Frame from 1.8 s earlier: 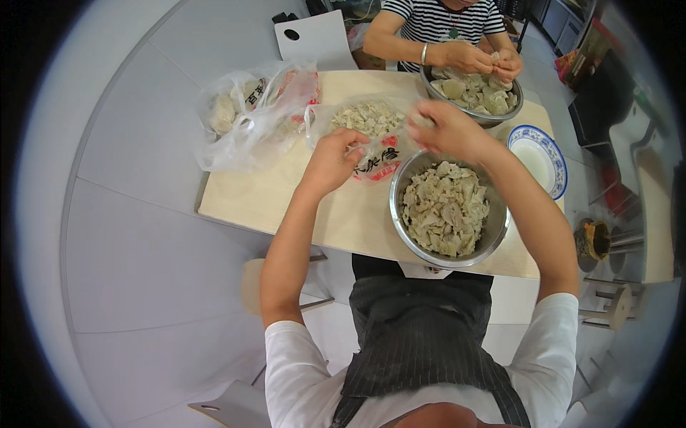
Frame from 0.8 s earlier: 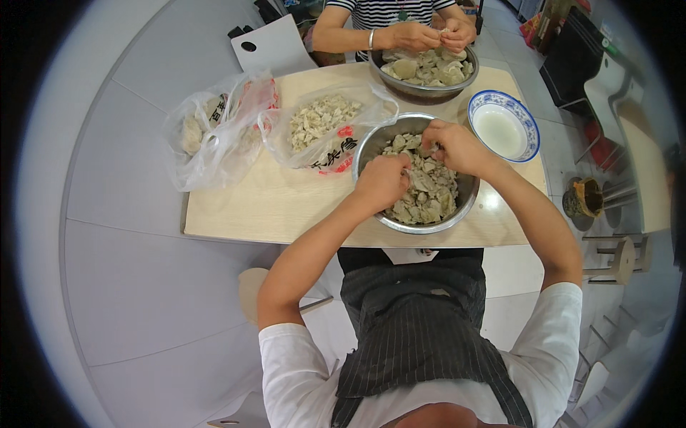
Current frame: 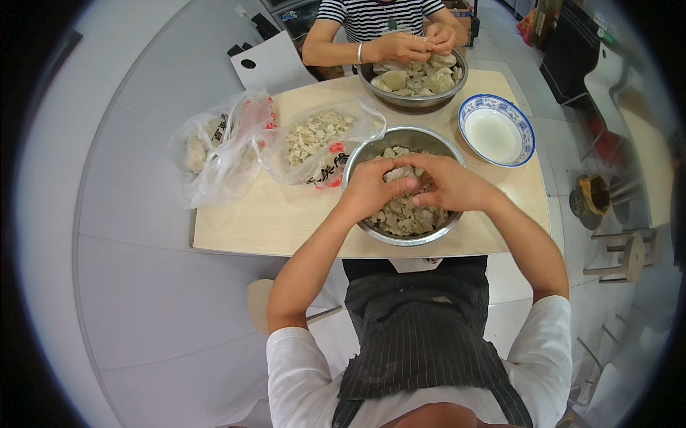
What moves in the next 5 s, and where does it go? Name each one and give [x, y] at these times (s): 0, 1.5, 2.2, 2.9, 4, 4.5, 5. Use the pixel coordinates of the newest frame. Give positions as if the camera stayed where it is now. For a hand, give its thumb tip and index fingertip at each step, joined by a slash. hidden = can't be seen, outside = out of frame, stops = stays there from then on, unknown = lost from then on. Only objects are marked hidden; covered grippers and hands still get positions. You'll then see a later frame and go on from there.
left hand: [415, 186]/[403, 169] [402, 184]/[398, 181] [392, 167]/[389, 168] [392, 174]/[387, 168] [396, 177]/[392, 172] [410, 183]/[405, 175] [399, 172]/[401, 167]
right hand: [420, 192]/[402, 163] [411, 190]/[415, 176] [406, 188]/[411, 169] [414, 186]/[421, 165] [408, 191]/[410, 175] [410, 187]/[415, 169] [409, 184]/[414, 174]

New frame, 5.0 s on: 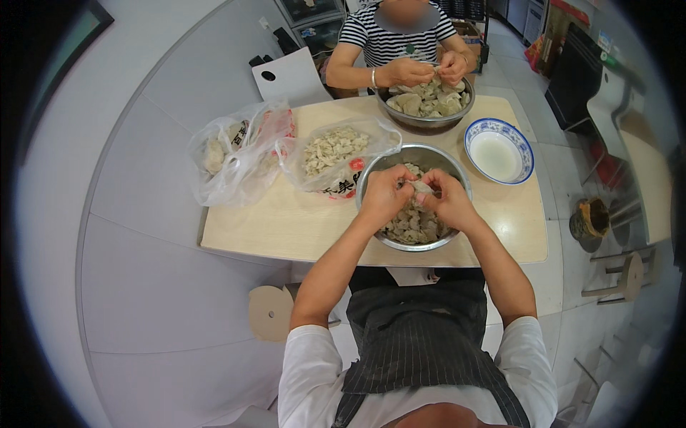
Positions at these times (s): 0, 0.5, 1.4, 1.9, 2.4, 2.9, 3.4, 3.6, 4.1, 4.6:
left hand: [409, 185]/[411, 182] [414, 191]/[410, 187] [399, 185]/[396, 182] [405, 188]/[403, 181] [406, 192]/[403, 177] [414, 194]/[405, 189] [415, 198]/[407, 194] [405, 187]/[401, 182] [408, 189]/[407, 184] [412, 185]/[413, 183]

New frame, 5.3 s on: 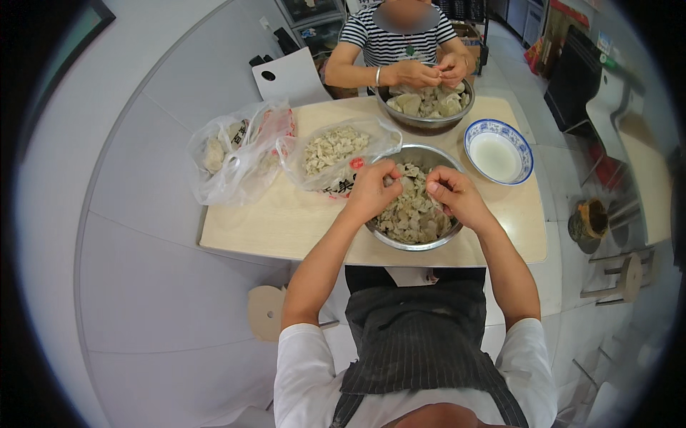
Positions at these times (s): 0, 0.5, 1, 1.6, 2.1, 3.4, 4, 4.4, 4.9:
pale beige food piece: [437, 195] [423, 190] [425, 186] [428, 186] [416, 184] [420, 174] [408, 167] hidden hidden
left hand: [403, 186]/[402, 178] [424, 197]/[422, 183] [415, 189]/[414, 174] [409, 193]/[410, 176] [418, 187]/[412, 185] [420, 182]/[414, 173] [403, 169]/[400, 165] [399, 178]/[415, 170] [408, 179]/[413, 176]
right hand: [427, 186]/[425, 190] [424, 186]/[428, 184] [421, 176]/[427, 176] [425, 183]/[422, 165] [416, 181]/[419, 178] [421, 167]/[423, 172] [416, 164]/[418, 155] [435, 198]/[431, 194] [425, 184]/[421, 170]

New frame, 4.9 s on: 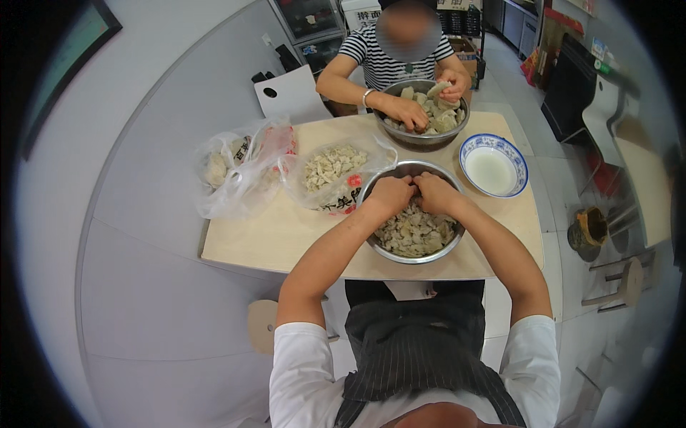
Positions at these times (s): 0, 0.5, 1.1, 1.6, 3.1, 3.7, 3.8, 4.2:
pale beige food piece: [415, 189] [410, 183] [419, 194] [418, 195] [421, 201] [432, 203] [422, 200] [434, 203]
left hand: [403, 194]/[409, 192] [409, 192]/[414, 175] [406, 192]/[405, 190] [409, 196]/[403, 196] [421, 205]/[412, 199] [401, 198]/[403, 193] [410, 204]/[411, 199] [393, 188]/[387, 183]
right hand: [421, 199]/[416, 186] [415, 194]/[407, 176] [419, 195]/[418, 188] [416, 203]/[419, 194] [421, 200]/[427, 199] stops

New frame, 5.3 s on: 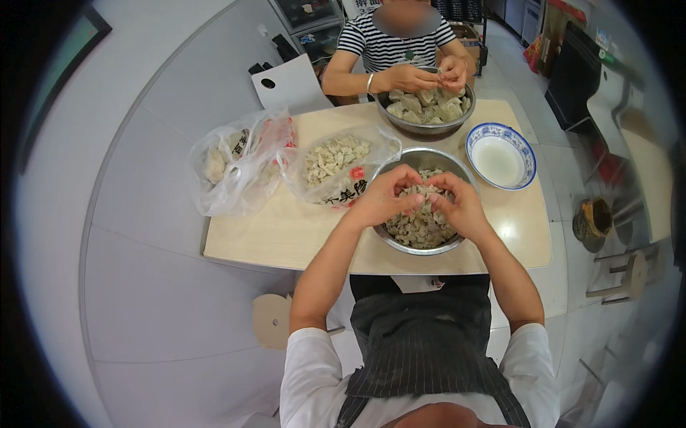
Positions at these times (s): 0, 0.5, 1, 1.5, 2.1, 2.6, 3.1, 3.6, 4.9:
pale beige food piece: [429, 193] [433, 193] [424, 190] [427, 194] [426, 192] [443, 187] [429, 193] stops
left hand: [418, 194]/[416, 190] [421, 198]/[418, 186] [418, 192]/[418, 185] [419, 195]/[417, 188] [426, 198]/[423, 184] [414, 181]/[407, 177] [414, 187]/[411, 181] [426, 198]/[424, 186] [421, 195]/[420, 188]
right hand: [428, 197]/[429, 188] [429, 188]/[430, 189] [425, 191]/[426, 194] [426, 189]/[428, 197] [424, 187]/[425, 195] [436, 180]/[436, 185] [427, 184]/[429, 188] [429, 185]/[430, 184] [425, 198]/[428, 200]

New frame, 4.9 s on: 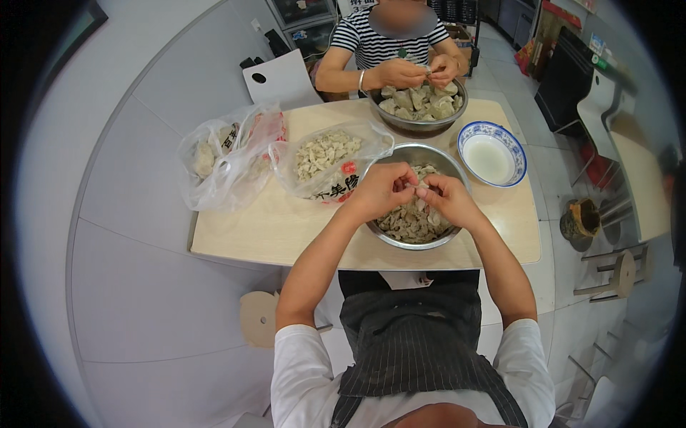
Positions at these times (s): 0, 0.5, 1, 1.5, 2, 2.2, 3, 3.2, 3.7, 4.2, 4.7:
pale beige food piece: hidden hidden hidden hidden [423, 188] [428, 183] [429, 190] [437, 190] [423, 188] stops
left hand: [413, 191]/[412, 184] [412, 186]/[407, 179] [418, 185]/[417, 181] [398, 207]/[407, 194] [420, 195]/[416, 187] [415, 188]/[410, 186] [413, 192]/[409, 188] [399, 178]/[396, 175] [411, 191]/[406, 186] [408, 193]/[405, 186] [415, 192]/[411, 188]
right hand: [417, 194]/[419, 196] [427, 171]/[426, 174] [420, 180]/[421, 169] [426, 178]/[432, 169] [425, 182]/[428, 175] [421, 192]/[424, 182] [425, 199]/[428, 189] [424, 196]/[431, 189] [417, 197]/[422, 189] [417, 190]/[419, 181] [416, 195]/[421, 188]

